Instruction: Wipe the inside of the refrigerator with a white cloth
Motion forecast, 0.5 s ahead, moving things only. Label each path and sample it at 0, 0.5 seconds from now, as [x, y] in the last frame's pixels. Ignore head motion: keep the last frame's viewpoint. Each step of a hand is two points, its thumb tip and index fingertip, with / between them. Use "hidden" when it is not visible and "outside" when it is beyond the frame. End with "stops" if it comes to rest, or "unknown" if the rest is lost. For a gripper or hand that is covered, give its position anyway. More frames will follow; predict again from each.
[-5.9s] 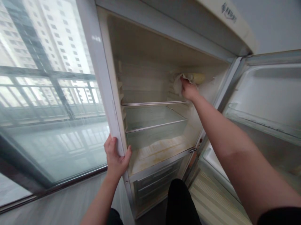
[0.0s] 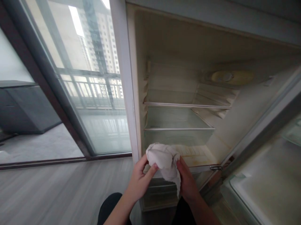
white cloth: [164, 160] [161, 172]
left hand: [155, 162]/[157, 154] [164, 170]/[164, 175]
right hand: [176, 161]/[170, 154] [159, 172]/[156, 173]

